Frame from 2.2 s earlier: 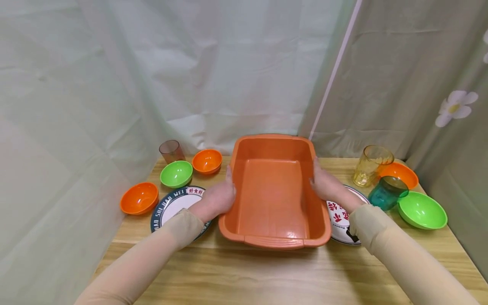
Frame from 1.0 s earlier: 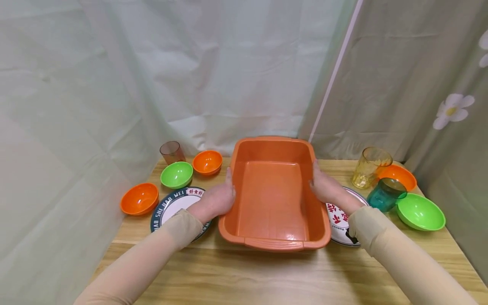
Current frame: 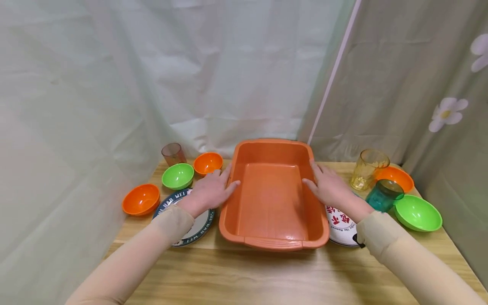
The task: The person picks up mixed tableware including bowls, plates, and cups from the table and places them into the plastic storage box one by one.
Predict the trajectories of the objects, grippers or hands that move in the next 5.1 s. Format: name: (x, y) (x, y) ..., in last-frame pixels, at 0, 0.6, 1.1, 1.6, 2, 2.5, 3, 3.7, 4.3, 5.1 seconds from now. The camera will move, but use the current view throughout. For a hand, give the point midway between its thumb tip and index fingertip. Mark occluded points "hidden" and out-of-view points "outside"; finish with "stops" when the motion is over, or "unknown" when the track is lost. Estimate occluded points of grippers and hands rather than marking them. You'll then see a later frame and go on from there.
left hand: (227, 172) (245, 191) (253, 207) (218, 196) (167, 205) (137, 233) (141, 236) (146, 233) (150, 231) (140, 221)
right hand: (299, 169) (296, 194) (290, 211) (268, 207) (241, 209) (217, 216) unknown

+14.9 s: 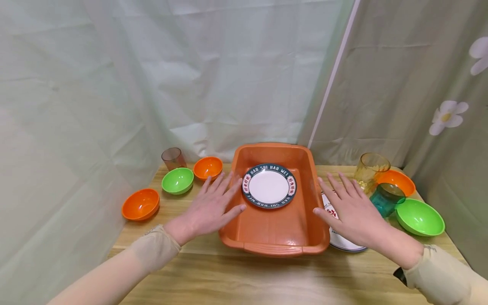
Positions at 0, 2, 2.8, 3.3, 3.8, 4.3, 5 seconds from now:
white plate with red characters: (345, 225) (345, 225) (331, 214) (334, 212) (332, 209) (334, 207) (335, 202)
left hand: (235, 192) (329, 254) unknown
right hand: (309, 195) (369, 241) (357, 236) (361, 228) (365, 215) (366, 207) (364, 198)

